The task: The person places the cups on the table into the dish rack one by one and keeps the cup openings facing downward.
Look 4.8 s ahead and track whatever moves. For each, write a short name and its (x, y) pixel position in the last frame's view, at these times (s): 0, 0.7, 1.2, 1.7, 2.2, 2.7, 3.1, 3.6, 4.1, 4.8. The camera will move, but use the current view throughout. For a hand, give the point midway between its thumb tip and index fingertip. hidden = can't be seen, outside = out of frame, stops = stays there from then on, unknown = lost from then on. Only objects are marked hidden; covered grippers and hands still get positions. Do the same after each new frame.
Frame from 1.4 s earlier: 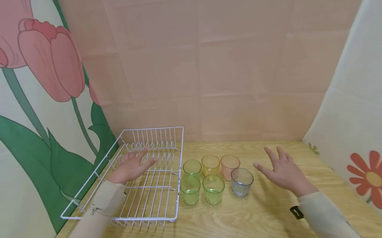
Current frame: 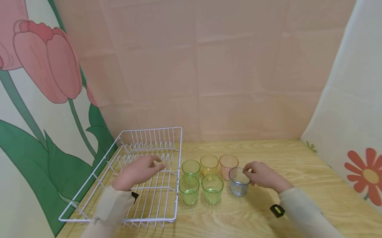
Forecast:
blue-gray transparent cup: (239, 182) (238, 169) (216, 162) (206, 162) (206, 163) (208, 166) (205, 164) stops
left hand: (174, 164) (185, 162) (201, 155) (208, 153) (210, 156) (212, 157) (209, 151) (208, 152) (209, 154) (210, 156)
right hand: (254, 173) (254, 162) (235, 156) (223, 158) (222, 154) (224, 155) (222, 158) (220, 161) (219, 157) (217, 164)

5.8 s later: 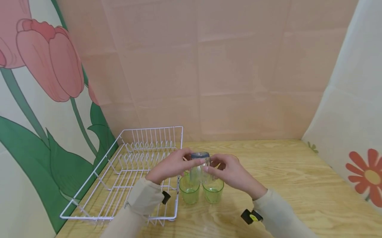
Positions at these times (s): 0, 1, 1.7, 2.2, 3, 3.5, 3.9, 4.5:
blue-gray transparent cup: (201, 167) (150, 159) (127, 170) stops
left hand: (211, 160) (159, 154) (136, 166) (135, 167) (134, 164) (141, 157) (161, 163) (175, 155)
right hand: (214, 166) (226, 162) (227, 164) (228, 166) (243, 163) (246, 158) stops

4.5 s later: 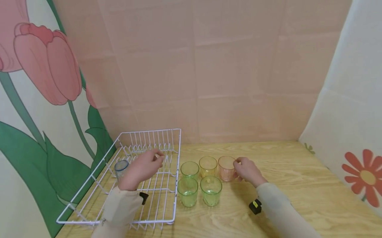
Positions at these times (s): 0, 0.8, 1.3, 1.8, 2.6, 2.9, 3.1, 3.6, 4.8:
pink transparent cup: (227, 169) (226, 158) (219, 156) (212, 159) (209, 162) (209, 162) (209, 163) (210, 168) (208, 167)
left hand: (173, 157) (187, 159) (197, 158) (207, 155) (211, 158) (211, 159) (210, 161) (211, 166) (208, 162)
right hand: (245, 163) (243, 153) (236, 151) (229, 154) (225, 159) (224, 156) (225, 154) (226, 154) (222, 159)

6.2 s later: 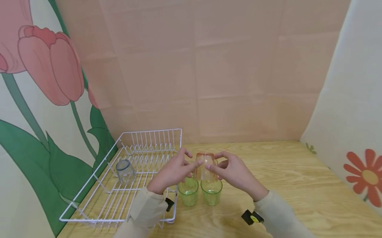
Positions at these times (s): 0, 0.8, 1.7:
pink transparent cup: (206, 167) (203, 169) (178, 160)
left hand: (207, 159) (209, 162) (186, 152)

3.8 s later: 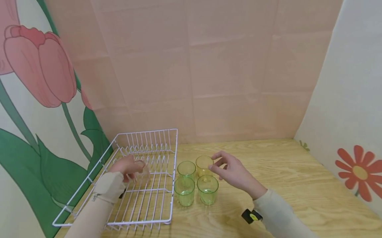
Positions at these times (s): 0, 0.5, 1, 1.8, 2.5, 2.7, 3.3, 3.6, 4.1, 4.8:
yellow transparent cup: (204, 166) (204, 166) (204, 166) (207, 166) (212, 163) (214, 160) (208, 160) (207, 161) (205, 163) (205, 164)
left hand: (149, 167) (148, 165) (172, 163) (185, 173) (187, 168) (189, 164) (202, 157) (206, 158) stops
right hand: (220, 163) (225, 163) (224, 159) (226, 162) (230, 161) (230, 158) (224, 158) (223, 160) (222, 162) (222, 156)

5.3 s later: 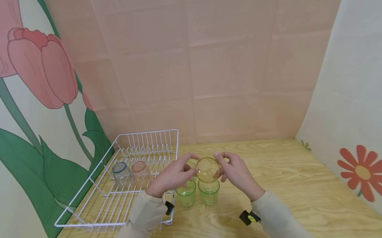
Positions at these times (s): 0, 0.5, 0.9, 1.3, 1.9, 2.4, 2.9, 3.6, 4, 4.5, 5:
yellow transparent cup: (208, 169) (206, 172) (204, 170) (204, 170) (204, 172) (202, 172) (197, 174) (187, 164) (176, 162) (166, 161) (162, 163)
left hand: (211, 164) (210, 163) (206, 160) (206, 162) (208, 166) (207, 162) (207, 166) (194, 157) (184, 153) (174, 153) (169, 156)
right hand: (223, 157) (222, 163) (220, 166) (219, 168) (218, 165) (216, 167) (213, 170) (218, 166) stops

